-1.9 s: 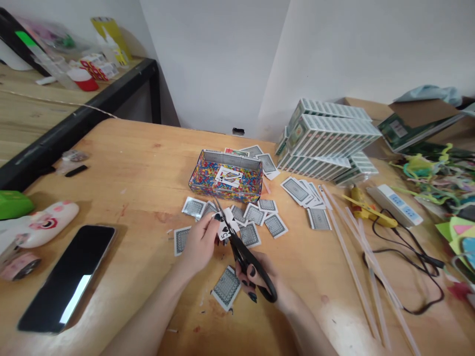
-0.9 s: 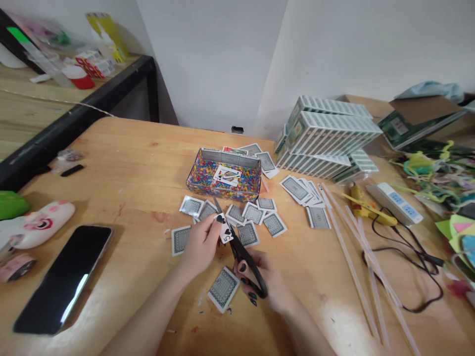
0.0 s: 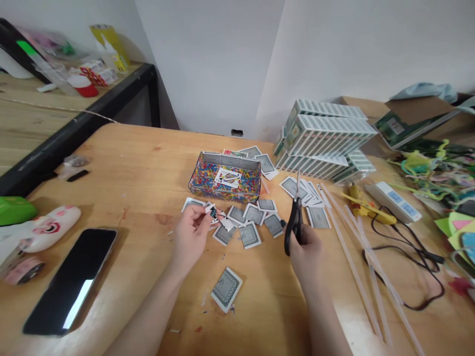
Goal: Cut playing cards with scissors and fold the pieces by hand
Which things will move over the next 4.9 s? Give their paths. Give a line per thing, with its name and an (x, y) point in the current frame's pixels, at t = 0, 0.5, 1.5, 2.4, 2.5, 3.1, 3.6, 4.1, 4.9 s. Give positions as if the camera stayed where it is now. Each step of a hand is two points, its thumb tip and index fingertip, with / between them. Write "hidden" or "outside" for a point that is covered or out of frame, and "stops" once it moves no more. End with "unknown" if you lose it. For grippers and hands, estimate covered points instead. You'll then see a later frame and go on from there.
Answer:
black-handled scissors: (295, 211) (280, 215) stops
five of spades card piece: (215, 215) (216, 216) (245, 239) (247, 236) (246, 237) (242, 243) (246, 252) (246, 238) (265, 227)
left hand: (215, 213)/(211, 213) (216, 216)/(214, 224) (244, 246)/(225, 254) (236, 231)/(236, 236) (239, 233)/(238, 239) (235, 232)/(236, 235) (248, 247)/(254, 235) (245, 239)/(249, 224) (220, 223)/(222, 218)
right hand: (285, 226)/(289, 238) (282, 229)/(289, 224) (257, 238)/(258, 251) (257, 235)/(256, 241) (254, 236)/(253, 242) (244, 247)/(243, 254) (248, 261)/(247, 259) (250, 245)/(249, 249) (266, 233)/(264, 237)

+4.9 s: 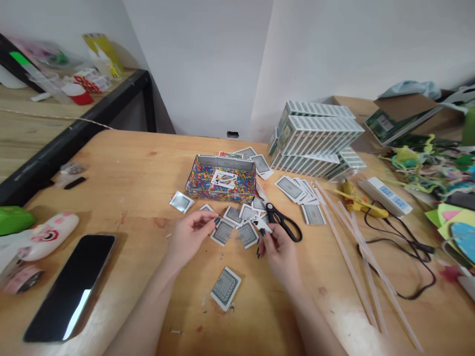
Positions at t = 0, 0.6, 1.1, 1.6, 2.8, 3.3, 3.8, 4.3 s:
five of spades card piece: (260, 225) (249, 230) (242, 235) (237, 240) hidden hidden hidden hidden
patterned-back card piece: (222, 232) (220, 240) (217, 241) (206, 223) (243, 232) (240, 235) (243, 244) (241, 242)
left hand: (217, 224)/(219, 219) (226, 236)/(222, 231) (220, 252)/(220, 232) (206, 222)/(209, 218) (241, 241)/(238, 223) (242, 247)/(241, 225) (242, 248)/(240, 239) (242, 246)/(235, 249)
right hand: (261, 231)/(261, 236) (253, 234)/(252, 238) (245, 238)/(244, 239) (241, 242)/(239, 240) (253, 236)/(254, 228) (245, 254)/(241, 229) (240, 257)/(235, 245) (243, 256)/(237, 255)

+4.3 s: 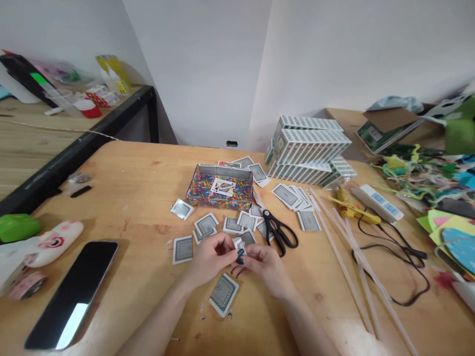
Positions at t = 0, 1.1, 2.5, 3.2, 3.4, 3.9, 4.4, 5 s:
patterned-back card piece: (239, 247) (246, 246) (243, 246) (244, 253) (243, 256) (243, 259) (242, 250) (242, 254)
left hand: (240, 252)/(233, 254) (238, 243)/(236, 246) (237, 241)/(232, 251) (243, 249)/(237, 256) (242, 252)/(235, 259) (244, 254)/(239, 258) (240, 246)/(236, 260) (239, 245)/(239, 258)
right hand: (240, 260)/(235, 260) (247, 248)/(243, 245) (249, 249)/(242, 247) (245, 254)/(243, 260) (244, 260)/(244, 267) (243, 260)/(246, 263) (240, 257)/(247, 260) (239, 260)/(247, 264)

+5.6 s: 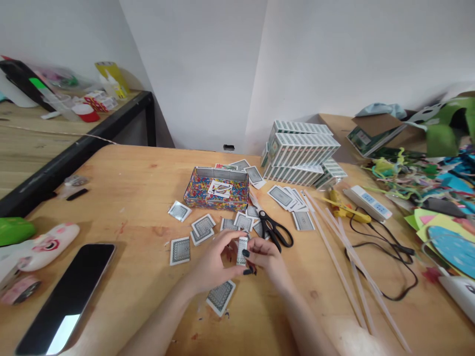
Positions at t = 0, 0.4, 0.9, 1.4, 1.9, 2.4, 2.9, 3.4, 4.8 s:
patterned-back card piece: (242, 251) (242, 255) (242, 257) (243, 254) (241, 256) (237, 251) (236, 250) (236, 251) (233, 245)
left hand: (243, 266)/(246, 238) (238, 269)/(246, 241) (239, 273)/(248, 246) (241, 249)/(248, 237) (239, 247)/(246, 244) (236, 239)/(242, 234) (233, 239)/(240, 236) (235, 241)/(238, 246) (229, 237)/(234, 235)
right hand: (243, 252)/(248, 256) (242, 248)/(246, 258) (242, 247)/(243, 258) (244, 244)/(238, 253) (242, 246)/(241, 257) (239, 247)/(237, 255) (237, 249)/(236, 254) (238, 250)/(238, 257) (237, 245)/(237, 261)

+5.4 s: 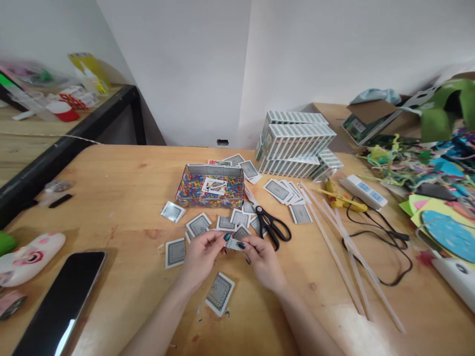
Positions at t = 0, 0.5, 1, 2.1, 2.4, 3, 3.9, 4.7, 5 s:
patterned-back card piece: (235, 244) (234, 248) (233, 254) (234, 252) (233, 252) (233, 253) (230, 249) (234, 251) (233, 254)
left hand: (227, 238)/(230, 242) (226, 242)/(226, 249) (229, 245)/(230, 254) (235, 244)/(232, 258) (234, 243)/(230, 260) (235, 244)/(231, 259) (228, 237)/(224, 252) (229, 241)/(230, 252) (228, 242)/(230, 255)
right hand: (240, 241)/(242, 256) (231, 250)/(237, 263) (232, 253)/(233, 268) (235, 251)/(235, 264) (235, 252)/(234, 265) (234, 258)/(233, 263) (233, 260)/(222, 255) (236, 248)/(230, 255) (236, 254)/(229, 258)

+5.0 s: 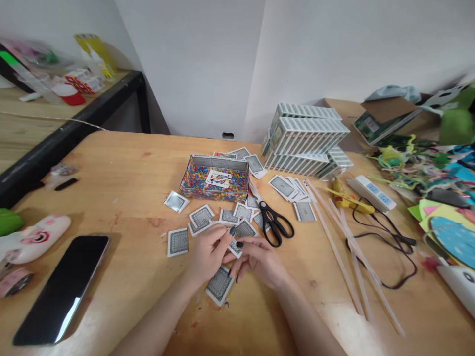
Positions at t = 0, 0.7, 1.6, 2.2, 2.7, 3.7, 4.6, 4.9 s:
patterned-back card piece: (235, 247) (234, 249) (229, 247) (239, 233) (244, 233) (245, 235) (237, 238) (236, 233)
left hand: (231, 234)/(232, 248) (234, 236)/(246, 232) (225, 226)/(237, 225) (233, 235)/(236, 231) (235, 244)/(246, 233) (237, 238)/(247, 226) (228, 237)/(239, 234) (226, 232)/(233, 223)
right hand: (239, 246)/(231, 251) (233, 247)/(227, 257) (232, 257)/(222, 264) (248, 240)/(240, 239) (254, 232)/(249, 234) (255, 229)/(254, 234) (243, 237)/(239, 240) (246, 233)/(241, 233)

